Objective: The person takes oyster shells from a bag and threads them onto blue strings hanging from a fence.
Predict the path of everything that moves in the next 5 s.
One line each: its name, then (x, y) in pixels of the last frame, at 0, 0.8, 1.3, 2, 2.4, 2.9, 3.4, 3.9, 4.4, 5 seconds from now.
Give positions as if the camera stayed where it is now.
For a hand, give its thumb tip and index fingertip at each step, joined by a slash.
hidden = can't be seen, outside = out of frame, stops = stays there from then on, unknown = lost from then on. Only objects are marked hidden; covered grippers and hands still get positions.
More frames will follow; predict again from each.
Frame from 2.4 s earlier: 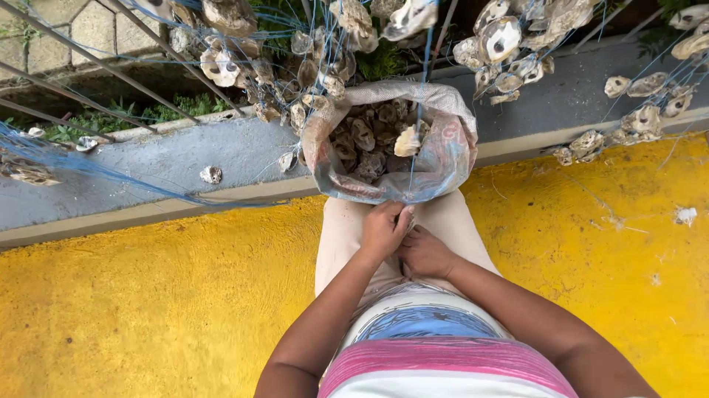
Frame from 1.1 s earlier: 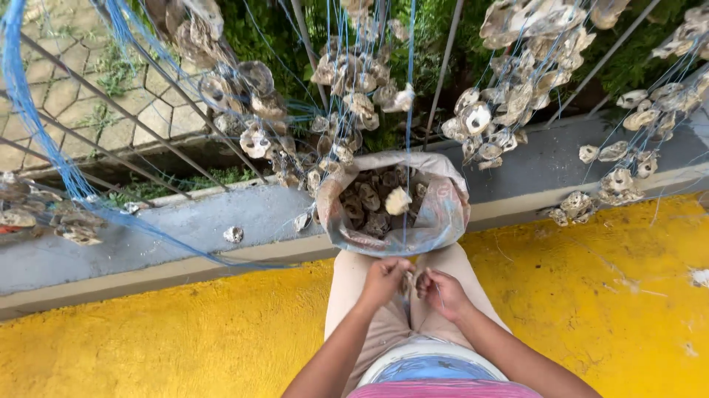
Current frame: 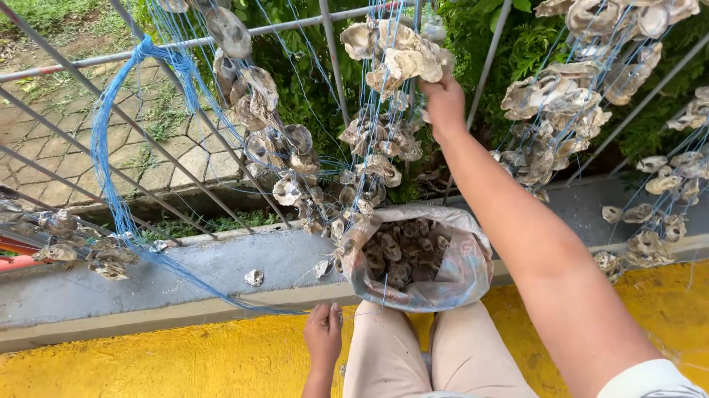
blue string strung with oyster shells: (408, 166) (432, 199) (462, 187) (421, 188) stops
blue string: hidden hidden hidden hidden hidden hidden hidden (445, 278) (393, 231) outside
oyster shell: hidden hidden hidden hidden hidden hidden hidden hidden (408, 257) (348, 227)
left hand: (336, 305)/(333, 316) (443, 332)/(437, 341) (405, 265)/(404, 254) (391, 259)/(394, 255) (388, 281)/(388, 278) (413, 288)/(404, 290) (416, 289)/(410, 289) (419, 275)/(414, 252) (407, 258)/(409, 253) (341, 217)/(346, 212)
right hand: (423, 83)/(423, 71) (467, 160)/(445, 158) (465, 155)/(462, 137) (443, 238)/(446, 206) (469, 290)/(471, 291) (455, 265)/(459, 267) (432, 257)/(426, 252) (442, 265)/(443, 267) (394, 227)/(398, 228) outside

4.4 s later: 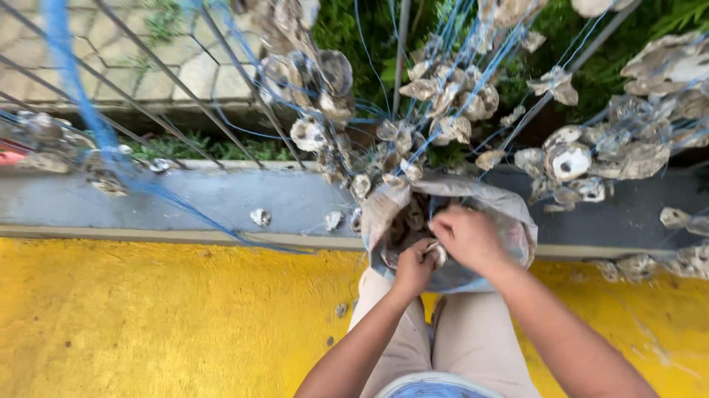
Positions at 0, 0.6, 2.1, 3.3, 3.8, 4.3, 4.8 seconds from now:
blue string: (431, 230) outside hidden (436, 232) (425, 283) (425, 185) (426, 75)
oyster shell: (436, 254) (386, 231) (328, 238) (410, 282) (411, 268) (425, 241) (448, 196)
left hand: (436, 256)/(439, 249) (381, 218)/(388, 212) (326, 225)/(330, 215) (412, 289)/(423, 251) (409, 278)/(419, 258) (299, 195)/(301, 172) (421, 210)/(438, 163)
right hand: (433, 226)/(437, 227) outside (668, 290)/(699, 289) (441, 235)/(439, 230) (427, 300)/(428, 276) unknown

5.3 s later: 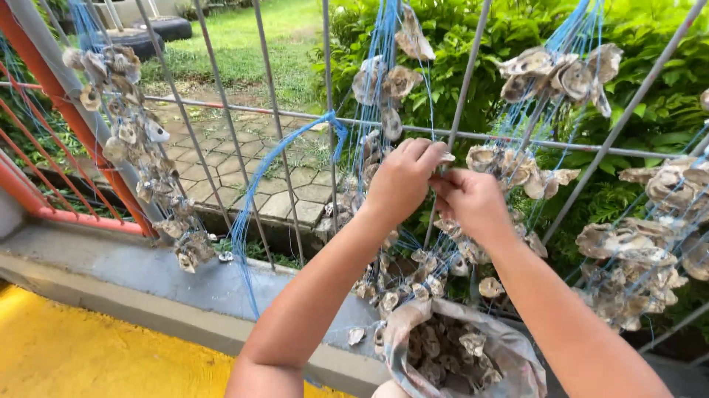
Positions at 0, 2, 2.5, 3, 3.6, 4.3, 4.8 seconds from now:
blue string: (432, 122) hidden hidden (429, 4) (447, 107) (464, 177) (456, 225)
oyster shell: (444, 160) outside (403, 6) (403, 21) (397, 35) (397, 32) (389, 36)
left hand: (430, 173)/(440, 147) outside (395, 1)/(397, 3) (397, 12)/(396, 15) (386, 28)/(391, 18) (391, 34)/(392, 28) (383, 34)/(384, 21)

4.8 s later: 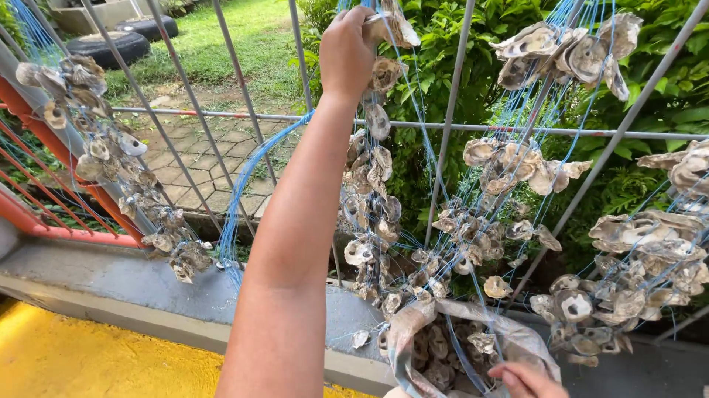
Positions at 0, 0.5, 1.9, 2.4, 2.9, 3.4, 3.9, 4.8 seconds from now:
blue string: (456, 227) (429, 254) (465, 328) (413, 17) (403, 48) (434, 127) (481, 349) (559, 357)
oyster shell: (379, 27) (367, 25) hidden (401, 33) (390, 33) hidden hidden hidden
left hand: (373, 24)/(373, 9) (390, 19)/(363, 14) unknown
right hand: (505, 372)/(499, 368) (455, 379)/(450, 368) (515, 313)/(497, 291) (421, 31)/(431, 13) (414, 58)/(406, 62) (438, 151)/(430, 146) (514, 379)/(503, 363) (587, 367)/(591, 362)

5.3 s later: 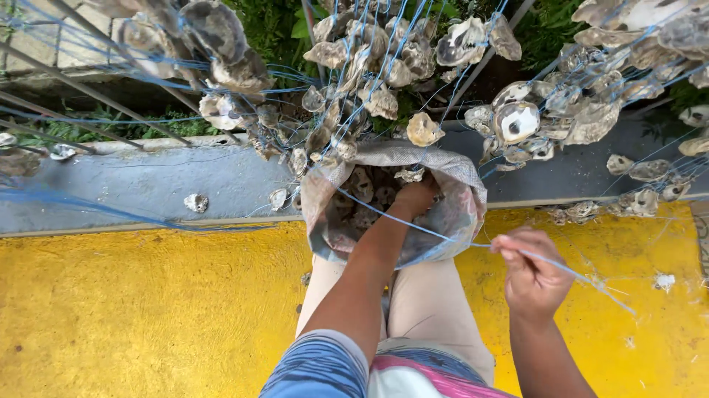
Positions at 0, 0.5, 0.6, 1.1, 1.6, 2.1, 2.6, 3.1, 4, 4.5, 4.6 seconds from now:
blue string: (454, 240) (519, 226) (463, 198) (330, 232) (331, 235) (340, 211) (337, 218) (337, 217) (304, 251) (370, 252) (374, 228)
oyster shell: hidden hidden hidden (308, 243) (302, 235) (307, 229) (307, 236) (307, 238) (312, 247) (255, 220) (241, 209)
left hand: (428, 197)/(436, 182) (413, 210)/(419, 198) (394, 228)/(403, 221) (307, 254)/(310, 237) (299, 245)/(302, 226) (305, 238)/(306, 212) (306, 243)/(309, 219) (302, 242)/(309, 219) (319, 248)/(321, 240) (251, 234)/(250, 216) (230, 226)/(231, 205)
right hand: (503, 248)/(505, 242) (498, 219)/(497, 210) (479, 213)/(476, 204) (350, 234)/(337, 227) (342, 239)/(336, 233) (354, 225)/(347, 218) (353, 231)/(345, 225) (352, 233)/(343, 228) (336, 278)/(316, 244) (453, 251)/(441, 250) (442, 254)/(434, 250)

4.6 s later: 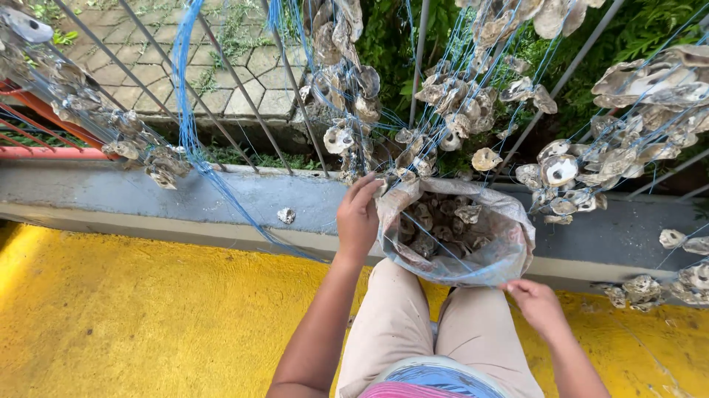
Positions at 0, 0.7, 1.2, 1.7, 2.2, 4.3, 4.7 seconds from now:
blue string: (449, 252) (409, 180) (395, 113) (396, 67) outside hidden hidden
oyster shell: (380, 186) (391, 114) (377, 53) outside outside outside outside
left hand: (368, 197)/(376, 180) (377, 121)/(391, 101) (367, 69)/(364, 20) (349, 15)/outside outside outside outside
right hand: (510, 282)/(501, 280) (426, 222)/(419, 204) (414, 144)/(404, 140) (433, 112)/(422, 114) outside unknown

